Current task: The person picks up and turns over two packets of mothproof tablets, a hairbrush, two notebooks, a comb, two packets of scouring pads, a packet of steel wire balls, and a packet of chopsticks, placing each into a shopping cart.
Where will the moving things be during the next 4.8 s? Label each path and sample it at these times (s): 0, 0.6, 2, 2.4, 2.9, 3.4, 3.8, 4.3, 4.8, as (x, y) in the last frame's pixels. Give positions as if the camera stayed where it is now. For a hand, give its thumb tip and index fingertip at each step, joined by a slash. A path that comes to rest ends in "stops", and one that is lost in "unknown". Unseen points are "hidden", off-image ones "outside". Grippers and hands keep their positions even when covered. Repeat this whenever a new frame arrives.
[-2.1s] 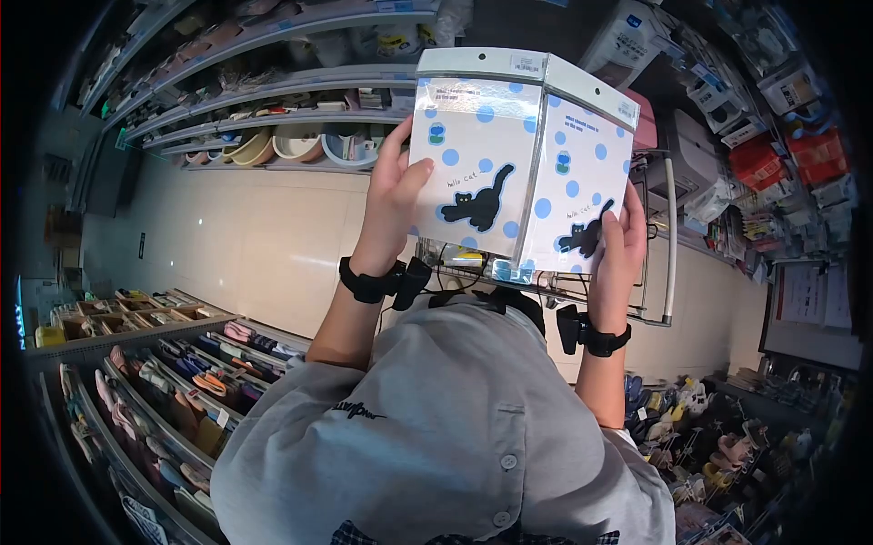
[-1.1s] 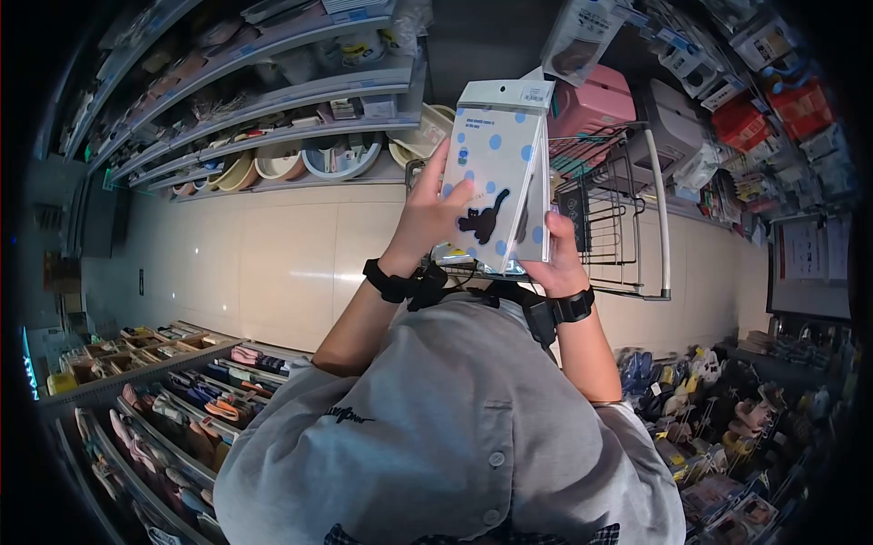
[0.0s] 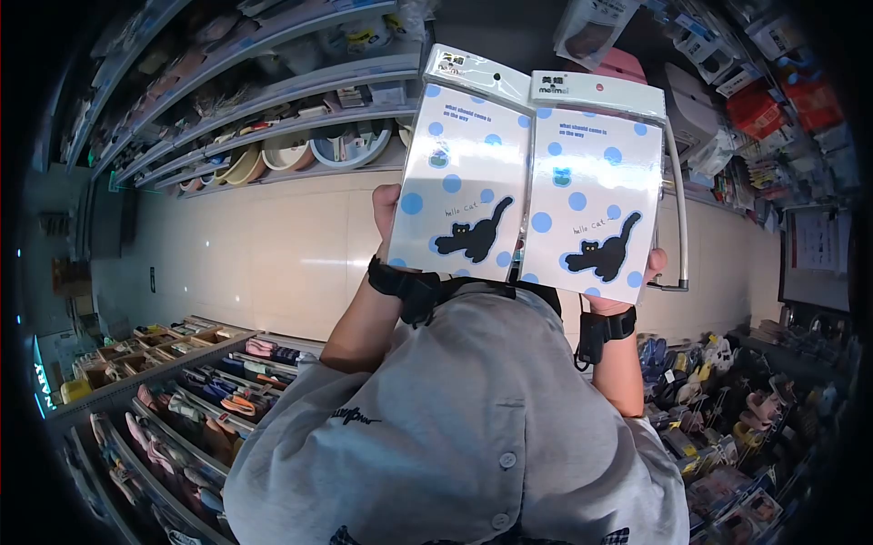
blue polka-dot cat notebook: (464, 170) (470, 162) (369, 165) (372, 157) (371, 157) (384, 159) (455, 155) hidden hidden
blue polka-dot cat notebook: (595, 188) (619, 178) (643, 213) (641, 208) (631, 208) (627, 213) (587, 189) (515, 181) (548, 201)
left hand: (375, 186)/(461, 164) (440, 207)/(453, 172) (379, 155)/(442, 141) (386, 153)/(452, 142) (382, 157)/(450, 147) (390, 161)/(433, 155) (416, 159)/(422, 153) (482, 174)/(486, 168) (526, 217)/(547, 208)
right hand: (657, 257)/(611, 197) (622, 235)/(624, 201) (632, 216)/(581, 196) (641, 214)/(568, 203) (627, 212)/(557, 204) (603, 216)/(575, 198) (621, 204)/(610, 203) (542, 182)/(553, 169) (593, 205)/(573, 205)

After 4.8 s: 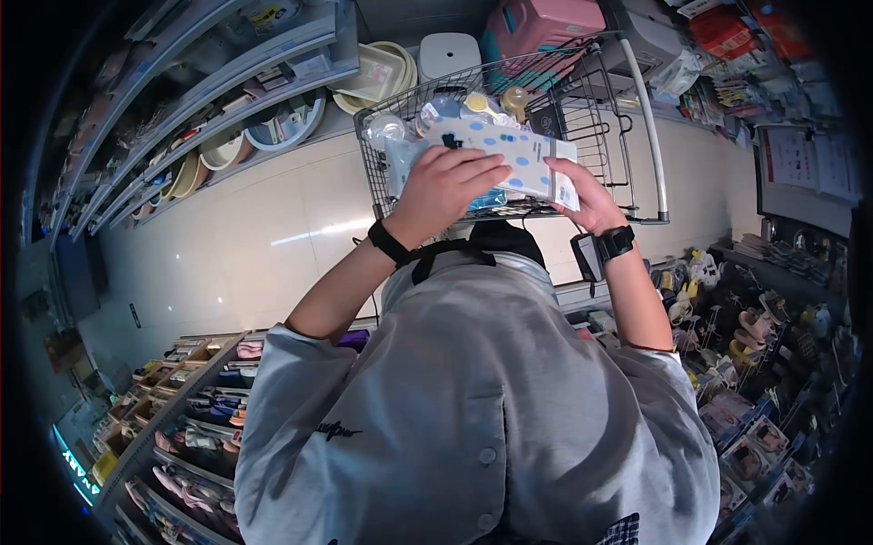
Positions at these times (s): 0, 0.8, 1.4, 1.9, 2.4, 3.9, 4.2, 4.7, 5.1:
blue polka-dot cat notebook: (502, 158) (451, 173) (508, 167) (464, 192) (438, 185) (430, 201) (427, 214) (426, 210) (420, 198)
left hand: (478, 184)/(502, 169) (418, 161)/(410, 151) (429, 199)/(412, 173) (436, 217)/(430, 208) (353, 278)/(345, 285) (423, 211)/(424, 213) (413, 217)/(413, 217) (415, 217)/(414, 213) (403, 210)/(406, 203)
right hand: (556, 155)/(533, 155) (486, 173)/(479, 168) (532, 164)/(529, 162) (478, 188)/(480, 177) (460, 186)/(462, 176) (440, 206)/(442, 209) (439, 210)/(441, 213) (432, 210)/(434, 212) (438, 201)/(439, 201)

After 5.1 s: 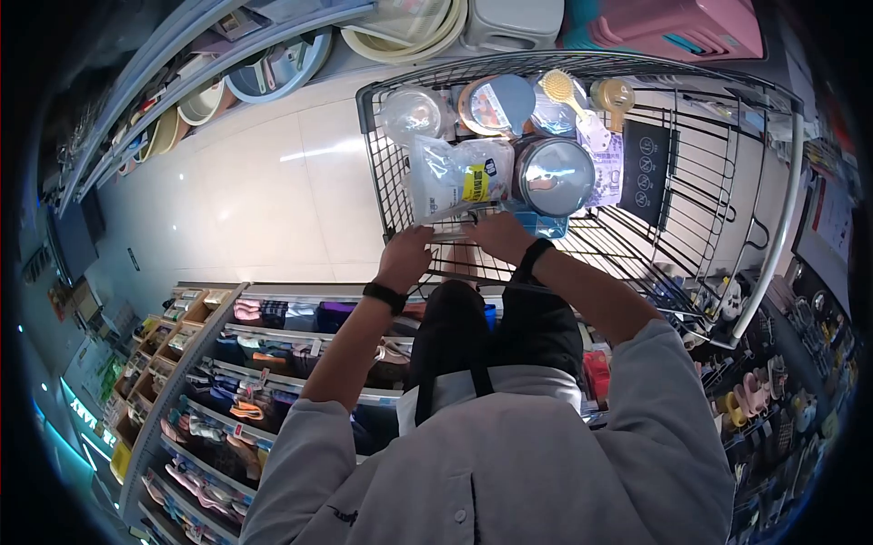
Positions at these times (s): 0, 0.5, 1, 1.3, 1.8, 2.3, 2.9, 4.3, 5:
blue polka-dot cat notebook: (453, 222) (545, 217) (547, 238) (543, 237) (544, 226) (565, 174) (610, 174) stops
wire shopping cart: (570, 177) (570, 177) (570, 177) (570, 177) (570, 177) (570, 177) (584, 160) (688, 204) (688, 204)
left hand: (427, 248)/(432, 235) (513, 199)/(506, 189) (524, 213)/(512, 209) (516, 212)/(504, 213) (512, 212)/(494, 209) (519, 178)/(507, 155) (497, 244)/(491, 223) unknown
right hand: (478, 237)/(479, 235) (593, 206)/(596, 186) (587, 212)/(594, 202) (584, 215)/(586, 205) (587, 218)/(584, 208) (623, 196)/(631, 180) (743, 286)/(755, 281) unknown

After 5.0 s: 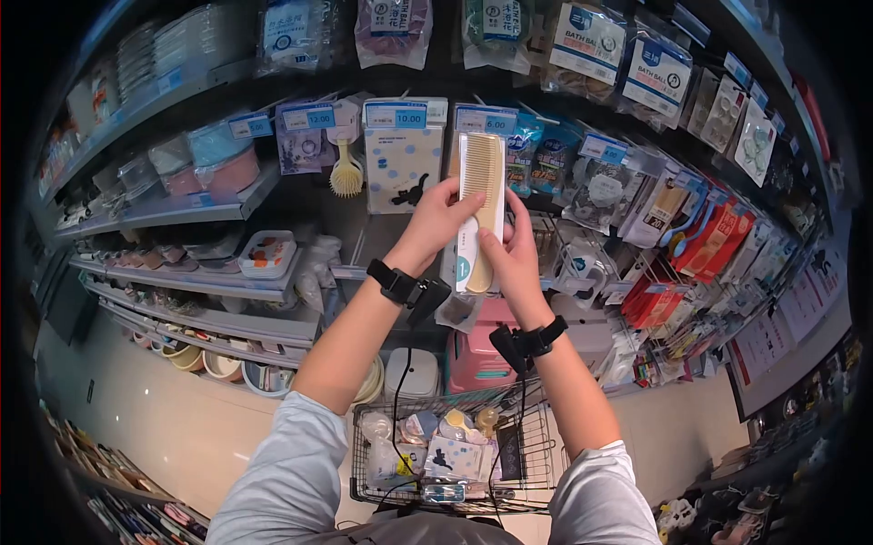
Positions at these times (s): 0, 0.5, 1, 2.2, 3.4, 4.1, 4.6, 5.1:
packaged beige comb: (480, 207) (469, 352) (436, 400) (469, 388) (454, 432) (461, 440) (470, 450) (470, 419)
left hand: (484, 195)/(487, 192) (502, 368)/(540, 341) (453, 451)/(490, 387) (502, 458)/(486, 412) (447, 458)/(484, 425) (507, 529)/(510, 455) (464, 498)/(498, 434) (489, 464)/(479, 437)
right hand: (483, 232)/(504, 195) (537, 452)/(522, 416) (550, 501)/(536, 474) (565, 495)/(516, 484) (530, 523)/(509, 530) (522, 539)/(531, 486) outside/(547, 503) (544, 494)/(523, 509)

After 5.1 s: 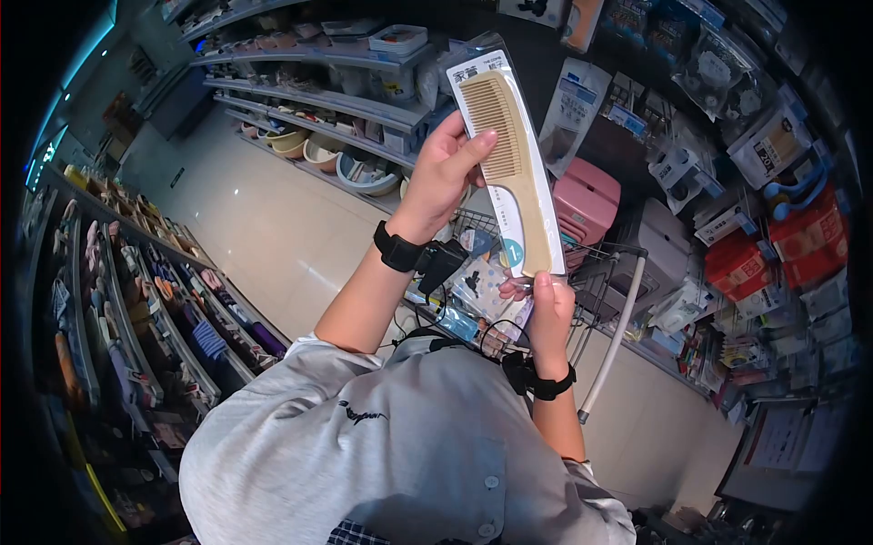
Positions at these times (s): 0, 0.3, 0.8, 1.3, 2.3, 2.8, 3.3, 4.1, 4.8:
packaged beige comb: (510, 163) (509, 166) (501, 232) (464, 314) stops
packaged orange comb: (582, 19) (582, 19) (582, 19) (582, 19) (582, 19) (582, 19) (582, 19) outside outside
left hand: (494, 134)/(501, 119) (507, 155)/(509, 142) (463, 200)/(464, 196) (437, 295)/(432, 292) (434, 302)/(426, 299) (375, 287)/(370, 290) (370, 230)/(371, 231) (581, 22)/outside (575, 8)/(574, 6)
right hand: (540, 271)/(510, 288) (522, 263)/(503, 270) (543, 285)/(541, 286) (494, 339)/(496, 343) (483, 337)/(485, 345) (491, 375)/(493, 379) (490, 419)/(500, 418) (587, 18)/(606, 16) (578, 21)/(598, 12)

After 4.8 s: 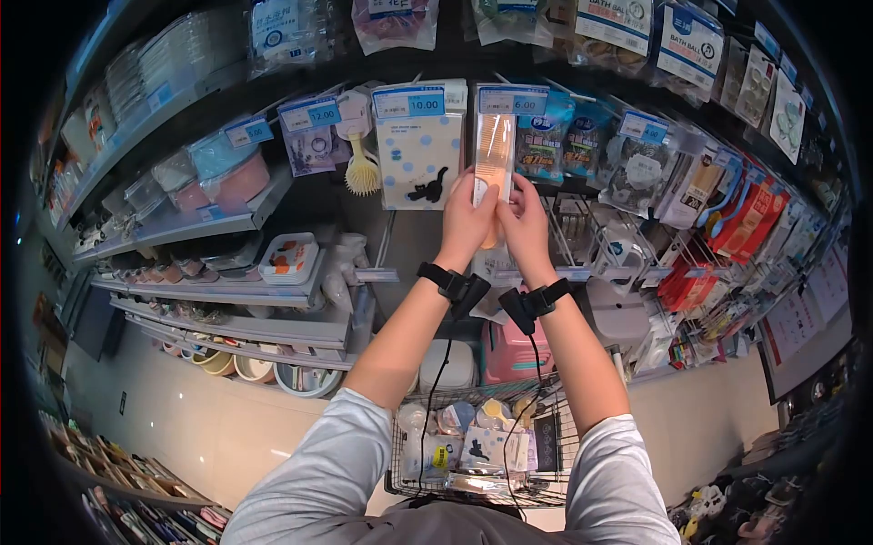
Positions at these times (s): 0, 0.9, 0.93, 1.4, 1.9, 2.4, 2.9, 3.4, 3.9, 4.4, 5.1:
packaged orange comb: (492, 174) (501, 323) (499, 340) (536, 410) (510, 411) (509, 411) (535, 417) (492, 421) (505, 419) (513, 415) (490, 474)
left hand: (492, 187)/(486, 179) (506, 325)/(529, 301) (503, 334)/(526, 312) (537, 443)/(566, 402) (529, 458)/(533, 411) (547, 450)/(536, 412) (595, 487)/(596, 460) (517, 447)/(518, 412) (557, 468)/(531, 420) (562, 466)/(552, 426) (462, 471)/(454, 471)
right hand: (500, 203)/(514, 175) (559, 421)/(561, 386) (559, 436)/(561, 402) (606, 502)/(601, 482) (594, 509)/(613, 477) (603, 501)/(599, 486) (577, 476)/(566, 469) (598, 506)/(590, 475) (602, 491)/(569, 489) (575, 481)/(561, 474) (539, 473)/(539, 468)

